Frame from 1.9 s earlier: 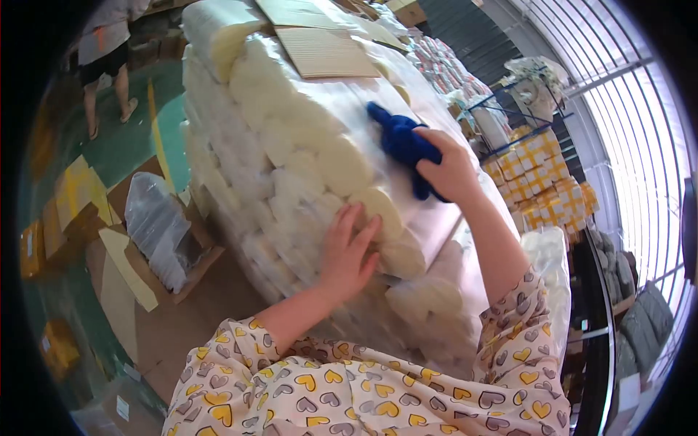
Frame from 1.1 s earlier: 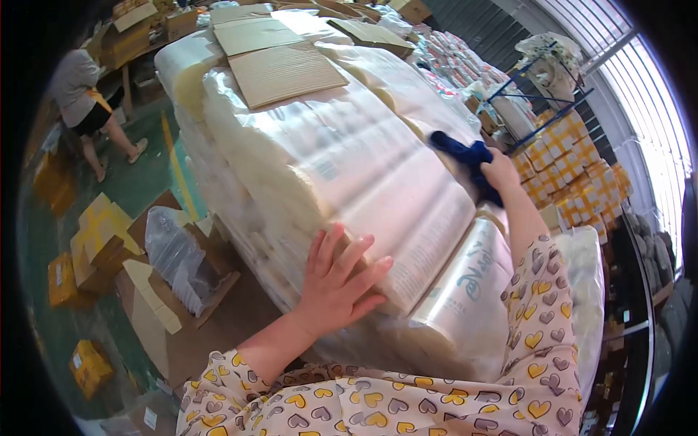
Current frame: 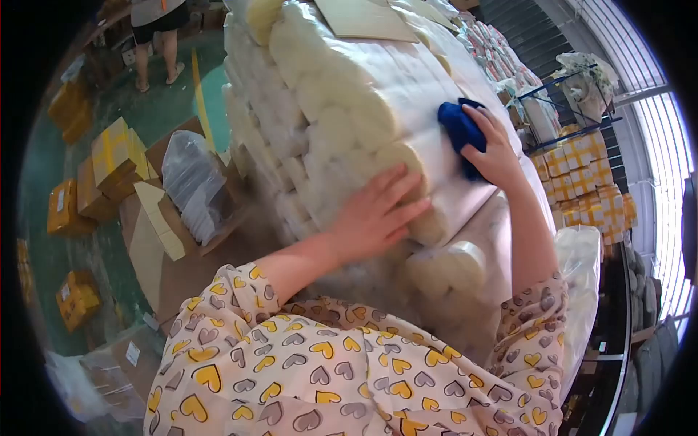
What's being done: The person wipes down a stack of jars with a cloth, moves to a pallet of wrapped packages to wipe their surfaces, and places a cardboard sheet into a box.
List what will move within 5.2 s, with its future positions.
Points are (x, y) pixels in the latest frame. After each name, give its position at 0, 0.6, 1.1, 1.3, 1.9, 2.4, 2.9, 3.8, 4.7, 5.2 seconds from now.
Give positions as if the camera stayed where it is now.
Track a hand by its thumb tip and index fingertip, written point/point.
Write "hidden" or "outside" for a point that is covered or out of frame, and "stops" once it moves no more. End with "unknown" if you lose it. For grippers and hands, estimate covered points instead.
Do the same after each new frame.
blue cloth: (462, 131) (399, 149) (380, 215) (359, 208) (347, 219) (365, 277) (377, 342) (308, 375) (386, 207) (339, 275)
left hand: (398, 235)/(422, 205) (251, 258)/(257, 246) (167, 267)/(169, 263) (159, 303)/(160, 301) (194, 329)/(197, 326) (233, 388)/(233, 384) (258, 367)/(255, 355) (294, 381)/(316, 374) (258, 370)/(259, 363) (267, 376)/(268, 373)
right hand: (473, 141)/(482, 105) (401, 188)/(400, 134) (369, 260)/(355, 226) (370, 217)/(347, 196) (354, 237)/(324, 204) (362, 281)/(355, 274) (376, 348)/(372, 336) (299, 399)/(308, 366) (403, 216)/(364, 189) (341, 282)/(332, 276)

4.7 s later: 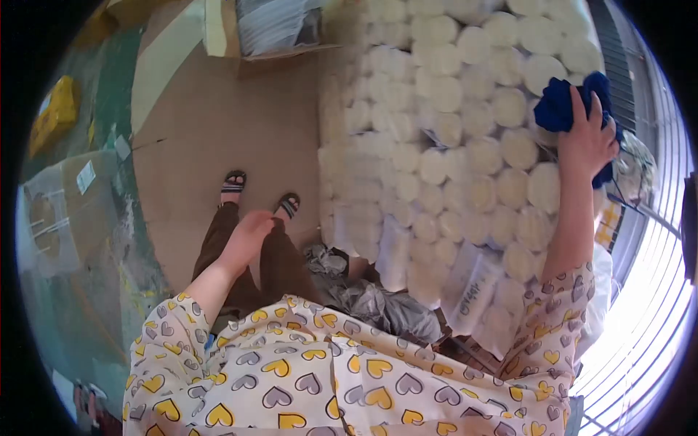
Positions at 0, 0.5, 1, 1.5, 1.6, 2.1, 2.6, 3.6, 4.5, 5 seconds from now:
blue cloth: (576, 114) (423, 152) (404, 240) (376, 63) (380, 81) (380, 224) (382, 48) (340, 50) (412, 5) (425, 128)
left hand: (270, 223)/(272, 215) (252, 243)/(252, 241) (243, 243)/(247, 242) (238, 244)/(246, 245) (238, 245)/(246, 246) (239, 240)/(245, 241) (241, 240)/(239, 235) (221, 269)/(220, 269) (208, 244)/(208, 244) (203, 257)/(203, 257)
right hand: (580, 130)/(574, 90) (421, 160)/(412, 149) (401, 247)/(394, 243) (383, 67)/(372, 60) (377, 90)/(374, 86) (374, 231)/(376, 230) (386, 58)/(380, 49) (341, 52)/(338, 50) (418, 15)/(408, 7) (422, 137)/(422, 133)

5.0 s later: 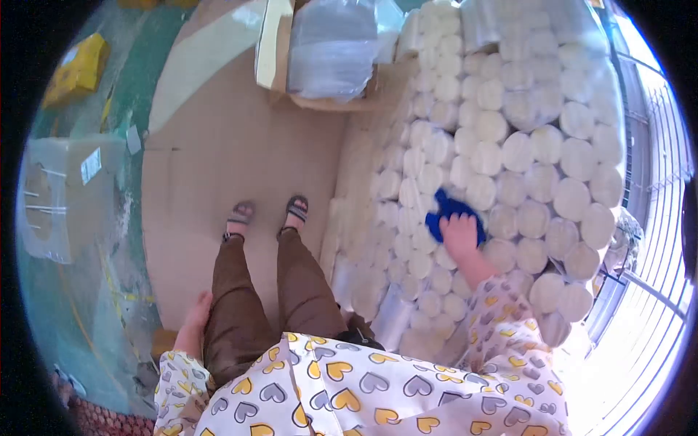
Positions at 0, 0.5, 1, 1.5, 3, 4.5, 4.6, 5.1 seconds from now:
blue cloth: (454, 219) (514, 268) (606, 258) (632, 244) (623, 247) (630, 280) (629, 285) (554, 393)
flat cardboard sheet: hidden (626, 101) (626, 101) (626, 101) (665, 227) (634, 275) (632, 300) (668, 294)
left hand: (210, 296)/(207, 293) (216, 281)/(206, 280) (172, 261)/(173, 262) (378, 69)/(367, 56) (676, 200)/(676, 210) (628, 254)/(627, 252) (633, 272)/(637, 280) (668, 284)/(664, 286)
right hand: (449, 228)/(449, 223) (522, 289)/(536, 262) (598, 267)/(605, 251) (635, 260)/(646, 246) (619, 257)/(630, 243) (620, 288)/(635, 284) (619, 293)/(634, 290) (547, 417)/(550, 410)

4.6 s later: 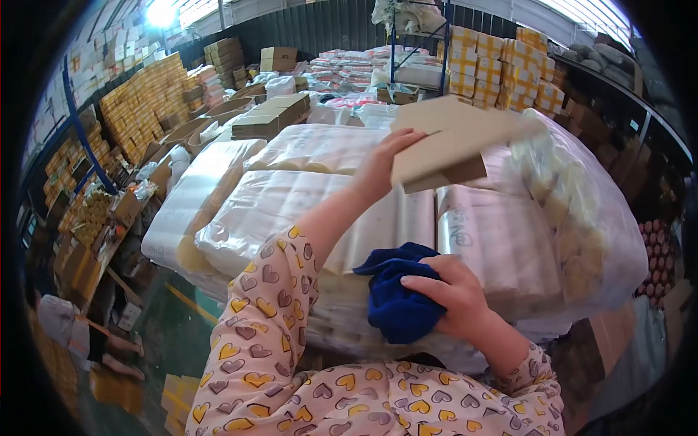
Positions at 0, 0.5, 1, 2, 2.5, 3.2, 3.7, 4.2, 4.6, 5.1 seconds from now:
blue cloth: (402, 292) (569, 301) (602, 343) (350, 211) (226, 223) (332, 256) (409, 139) (339, 133) (281, 144) (203, 189)
flat cardboard sheet: (456, 142) (390, 26) (470, 101) (511, 174) stops
left hand: (410, 155)/(421, 135) (396, 58)/(408, 57) (455, 126)/(463, 118) (293, 348)/(299, 326) (263, 380)/(260, 366) (272, 359)/(272, 349) (268, 369)/(268, 361) (268, 368)/(267, 362) (272, 355)/(270, 346) (191, 304)/(182, 292)
right hand: (415, 306)/(409, 280) (593, 317)/(593, 295) (624, 332)/(626, 313) (367, 197)/(338, 176) (229, 216)/(218, 209) (353, 253)/(322, 241) (398, 124)/(402, 118) (327, 133)/(340, 123) (285, 148)/(280, 138) (203, 184)/(195, 177)

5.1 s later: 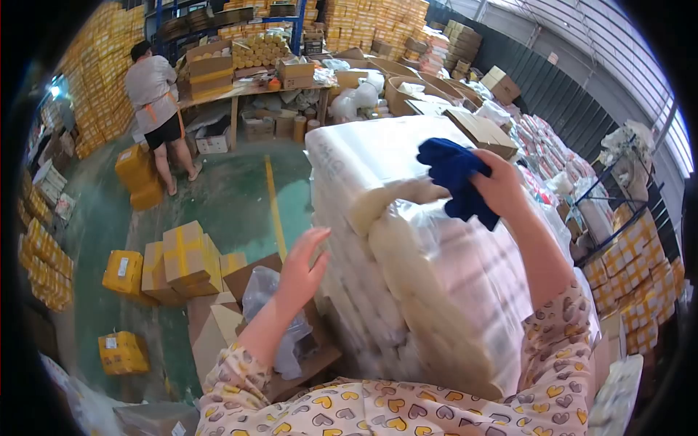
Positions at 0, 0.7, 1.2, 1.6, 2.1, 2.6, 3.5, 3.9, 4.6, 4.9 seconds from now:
blue cloth: (458, 180) (449, 155) (355, 150) (475, 153) (402, 119) (312, 143) (331, 220) (365, 271) (371, 354) (377, 424)
left hand: (327, 257)/(329, 236) (369, 214)/(365, 182) (370, 215)/(365, 184) (374, 216)/(366, 185) (377, 222)/(365, 184) (370, 228)/(362, 193) (252, 431)/(251, 427) outside outside outside
right hand: (466, 178)/(461, 160) (452, 147)/(452, 136) (366, 171)/(355, 149) (468, 144)/(475, 138) (393, 116)/(395, 104) (324, 142)/(310, 129) (347, 232)/(330, 225) (368, 266)/(358, 263) (385, 367)/(383, 359) (393, 416)/(392, 405)

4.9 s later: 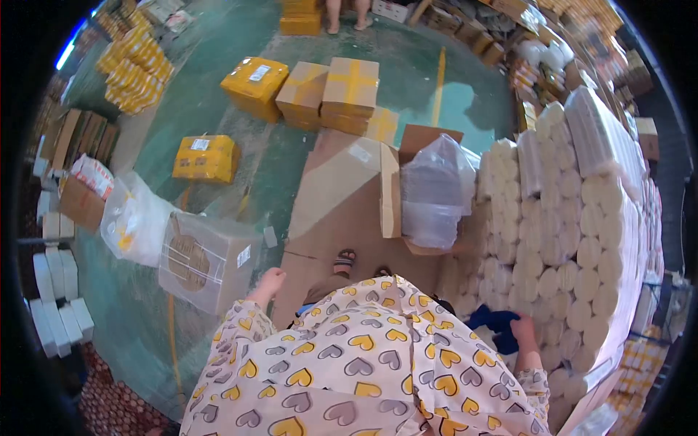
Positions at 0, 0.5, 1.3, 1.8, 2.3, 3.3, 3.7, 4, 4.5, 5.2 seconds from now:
blue cloth: (494, 325) (486, 278) (518, 266) (488, 252) (584, 107) (535, 255) (517, 313) (514, 349) (445, 337) (505, 311)
left hand: (286, 273)/(283, 271) (450, 266)/(469, 231) (531, 286)/(532, 257) (481, 254)/(466, 247) (331, 214)/(329, 214) (323, 245)/(321, 246) (301, 293)/(298, 293) (306, 295)/(303, 291) (271, 275)/(270, 272) (286, 273)/(288, 271)
right hand: (514, 323)/(515, 314) (513, 304)/(513, 283) (504, 303)/(515, 253) (490, 260)/(497, 236) (596, 130)/(588, 103) (525, 263)/(526, 259) (507, 318)/(508, 317) (496, 350)/(497, 349) (451, 346)/(459, 333) (509, 324)/(515, 307)

